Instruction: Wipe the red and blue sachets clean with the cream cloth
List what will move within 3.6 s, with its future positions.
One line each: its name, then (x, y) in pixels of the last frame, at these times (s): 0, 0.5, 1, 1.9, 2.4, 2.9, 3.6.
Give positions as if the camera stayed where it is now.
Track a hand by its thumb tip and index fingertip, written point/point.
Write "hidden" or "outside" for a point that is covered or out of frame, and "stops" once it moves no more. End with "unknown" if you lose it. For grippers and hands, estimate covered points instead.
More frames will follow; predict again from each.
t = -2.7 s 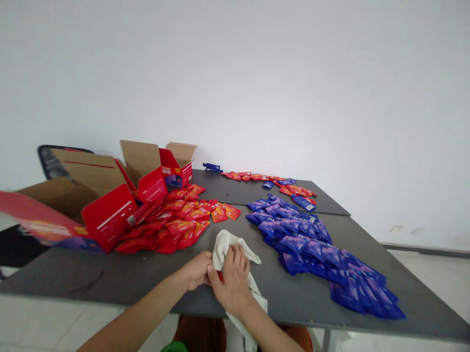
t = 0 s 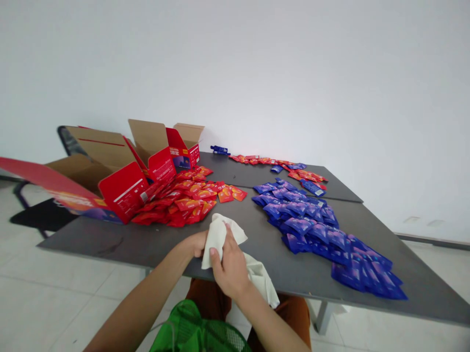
cream cloth: (232, 248) (225, 254) (230, 248) (243, 251) (236, 252) (241, 264) (258, 266)
red sachet: hidden hidden hidden (209, 247) hidden hidden (186, 165)
right hand: (214, 250)/(222, 227) (208, 259)/(210, 233) (229, 242)/(220, 228) (217, 245)/(218, 225) (208, 247)/(210, 229) (211, 259)/(212, 247) (254, 252)/(251, 264)

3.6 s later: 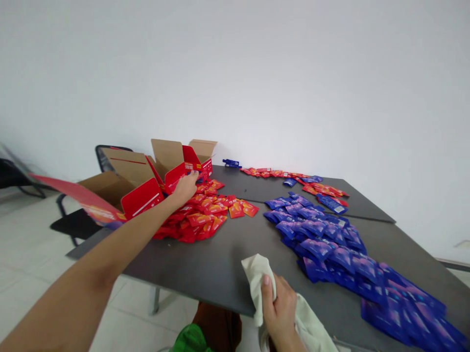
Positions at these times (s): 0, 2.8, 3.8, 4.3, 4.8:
cream cloth: (270, 295) (264, 255) (284, 270) (247, 273) (249, 266)
red sachet: hidden (262, 181) (240, 244) hidden hidden
left hand: (191, 184)/(197, 172) (268, 182)/(264, 182) (236, 245)/(241, 222) unknown
right hand: (265, 278)/(262, 292) (230, 258)/(237, 257) (306, 238)/(299, 224) (213, 265)/(221, 242) (212, 269)/(216, 246)

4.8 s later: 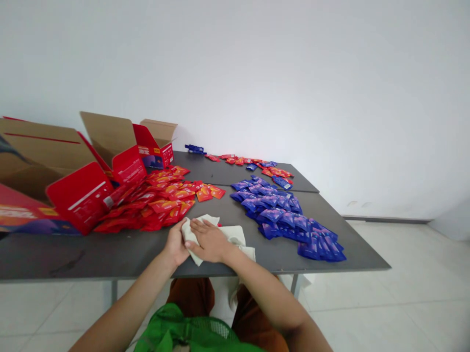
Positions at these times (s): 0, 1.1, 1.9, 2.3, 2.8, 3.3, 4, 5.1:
cream cloth: (220, 238) (228, 247) (233, 244) (239, 246) (238, 244) (231, 240) (248, 241) (250, 249)
red sachet: hidden (208, 229) (224, 227) (220, 226) (221, 223) (216, 228) (209, 234) (193, 204)
left hand: (190, 222)/(197, 222) (198, 225)/(206, 225) (214, 268)/(213, 264) (206, 266)/(210, 268) (212, 259)/(204, 268) (206, 264)/(208, 267) (200, 282)/(209, 258) (189, 210)/(190, 201)
right hand: (185, 247)/(187, 227) (207, 252)/(207, 255) (201, 253)/(196, 237) (211, 270)/(206, 244) (215, 260)/(207, 241) (211, 250)/(204, 236) (221, 239)/(219, 226) (243, 233)/(241, 251)

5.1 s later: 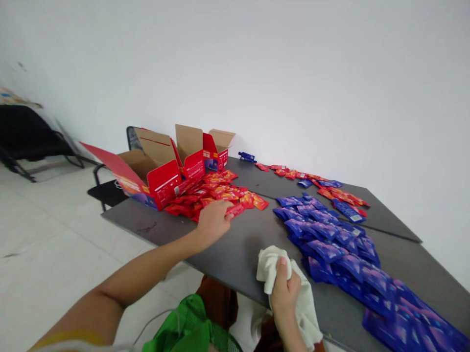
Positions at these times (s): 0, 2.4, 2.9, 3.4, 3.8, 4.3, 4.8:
cream cloth: (286, 284) hidden hidden (297, 284) (302, 291) (278, 268) (268, 273)
red sachet: hidden (281, 173) (282, 173) (280, 162) (272, 193) (248, 270) hidden
left hand: (230, 214)/(232, 206) (278, 176)/(276, 174) (277, 180)/(280, 177) (287, 156)/(281, 154) (281, 176)/(269, 178) (257, 238)/(255, 244) (256, 230)/(255, 239)

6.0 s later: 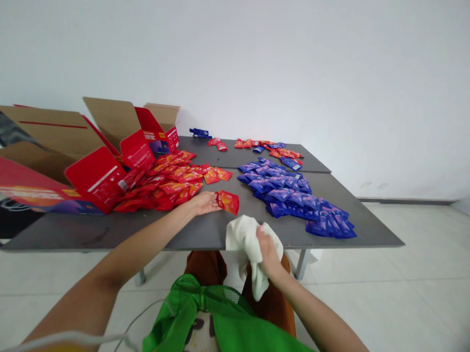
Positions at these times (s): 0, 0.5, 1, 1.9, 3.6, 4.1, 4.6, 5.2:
cream cloth: (251, 245) (231, 219) (246, 222) (250, 231) hidden hidden (265, 225) (264, 228)
red sachet: (227, 202) (226, 195) (225, 188) (229, 191) hidden hidden hidden hidden
red sachet: (221, 147) (221, 147) (221, 147) (221, 147) (221, 147) (223, 142) (217, 130) (229, 198)
left hand: (219, 196)/(222, 196) (217, 186)/(226, 184) (217, 181)/(234, 190) (227, 188)/(238, 196) unknown
right hand: (260, 227)/(247, 234) (213, 203)/(221, 191) (219, 214)/(219, 198) (219, 215)/(223, 203) unknown

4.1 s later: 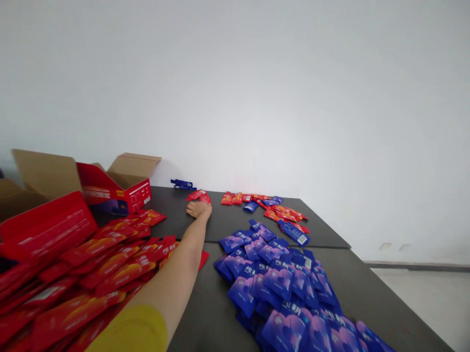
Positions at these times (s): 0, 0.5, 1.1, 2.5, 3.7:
red sachet: (205, 199) (197, 187) (192, 316) outside outside
left hand: (215, 198)/(213, 198) (194, 197)/(192, 199) outside/(162, 351) outside outside

